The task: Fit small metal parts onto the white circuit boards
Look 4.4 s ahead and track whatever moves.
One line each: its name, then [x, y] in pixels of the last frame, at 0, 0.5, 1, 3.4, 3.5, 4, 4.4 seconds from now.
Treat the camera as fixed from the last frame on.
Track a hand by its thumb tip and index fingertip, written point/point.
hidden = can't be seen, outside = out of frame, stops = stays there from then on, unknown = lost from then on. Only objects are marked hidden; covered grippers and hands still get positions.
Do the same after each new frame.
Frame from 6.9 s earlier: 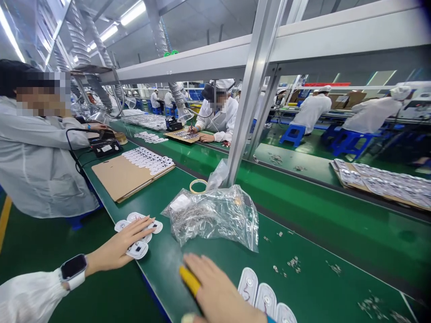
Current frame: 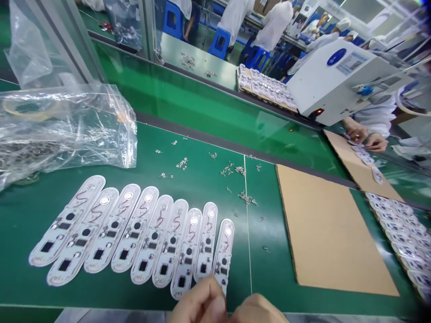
white oval circuit board: [187, 253] [187, 253] [187, 253] [187, 253] [187, 253] [193, 245] [190, 247]

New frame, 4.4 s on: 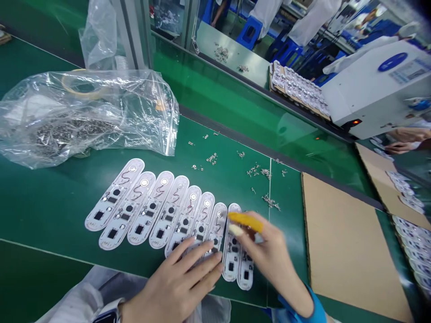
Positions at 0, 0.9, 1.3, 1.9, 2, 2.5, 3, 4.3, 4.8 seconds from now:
white oval circuit board: [215, 238] [225, 242] [221, 241] stops
small metal part: hidden [268, 216] [231, 288] [192, 286] [201, 238] [200, 218] [200, 217] hidden hidden
left hand: [212, 279]/[223, 270] [236, 300]/[245, 287] [236, 270]/[229, 293] [192, 262]/[192, 299] [195, 280]/[203, 293] [185, 262]/[201, 256] [181, 258]/[202, 256] [246, 300]/[245, 292] [207, 301]/outside
right hand: [237, 225]/[232, 220] [272, 216]/[267, 216] [242, 295]/[242, 275] [197, 279]/[195, 273] [201, 239]/[199, 243] [203, 218]/[198, 223] [200, 215]/[196, 220] [257, 287]/[246, 280] [221, 298]/[217, 285]

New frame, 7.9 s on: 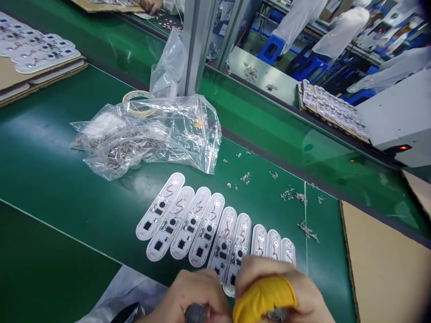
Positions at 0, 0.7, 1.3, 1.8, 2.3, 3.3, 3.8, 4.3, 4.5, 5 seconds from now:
white oval circuit board: [207, 230] [208, 228] [208, 229] [211, 233] [215, 235] stops
left hand: [235, 315]/outside [197, 255]/[214, 253] [198, 257]/[216, 253] [204, 280]/[225, 264] [252, 304]/[260, 254] [246, 296]/[249, 258] stops
right hand: [239, 316]/[236, 312] [212, 217]/[207, 220] [218, 217]/[208, 221] [280, 218]/[272, 208] [308, 201]/[305, 198] [338, 213]/[334, 205] [335, 207]/[324, 196] [287, 204]/[296, 198] [299, 196]/[296, 191] [315, 214]/[306, 207]

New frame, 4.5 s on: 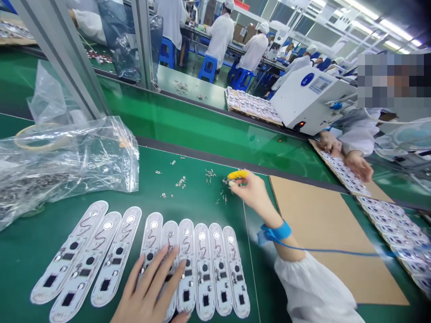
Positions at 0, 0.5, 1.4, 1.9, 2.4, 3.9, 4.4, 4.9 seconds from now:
white oval circuit board: [117, 256] [117, 256] [117, 256] [117, 256] [117, 256] [126, 250] [121, 258] [121, 258]
small metal part: hidden hidden [215, 242] [171, 256] [94, 281] hidden hidden hidden
small metal part: hidden hidden hidden hidden hidden [213, 206] [140, 312] outside
left hand: [188, 302]/[186, 262] [188, 301]/[187, 261] [179, 309]/[186, 271] unknown
right hand: [228, 184]/[226, 180] [237, 196]/[232, 192] [222, 249]/[217, 251] unknown

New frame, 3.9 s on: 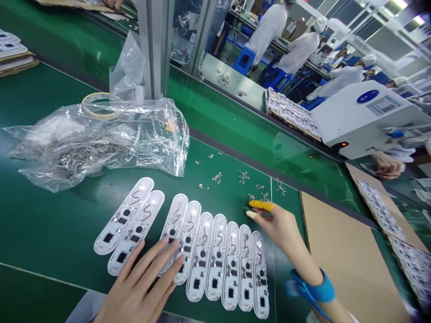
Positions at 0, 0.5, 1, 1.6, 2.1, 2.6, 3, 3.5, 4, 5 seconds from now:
white oval circuit board: [124, 215] [124, 215] [124, 215] [124, 215] [124, 215] [124, 215] [124, 215] [124, 215] [124, 215] [142, 211]
white oval circuit board: [137, 231] [137, 231] [137, 231] [140, 226] [140, 228] [156, 227] [165, 233] stops
small metal part: [247, 208] [203, 293] [141, 299] [139, 215] [139, 217] hidden hidden hidden hidden hidden
small metal part: hidden hidden hidden hidden hidden hidden [239, 180] [181, 271] [129, 289] [142, 200]
left hand: [164, 279]/[185, 259] [200, 280]/[213, 304] [130, 297]/[147, 299] [112, 271]/[145, 249] [118, 273]/[146, 249] [147, 254]/[157, 223] [158, 257]/[171, 227] [185, 295]/[187, 255] [132, 256]/[157, 244] [124, 252]/[148, 233]
right hand: [251, 206]/[254, 211] [215, 315]/[204, 284] [142, 285]/[134, 295] [143, 215]/[138, 219] [146, 218]/[140, 217] [244, 180]/[245, 183] [241, 182]/[240, 185] unknown

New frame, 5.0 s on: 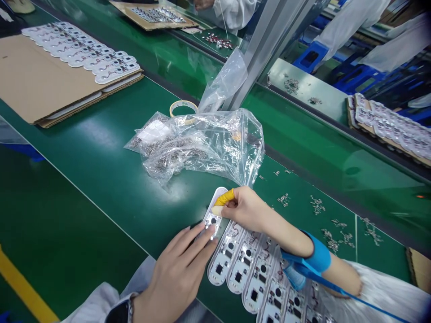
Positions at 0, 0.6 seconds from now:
white oval circuit board: [211, 217] [219, 227]
left hand: [200, 254]/[219, 242] [198, 263]/[223, 254]
right hand: [215, 210]/[219, 218] [272, 215]/[266, 210]

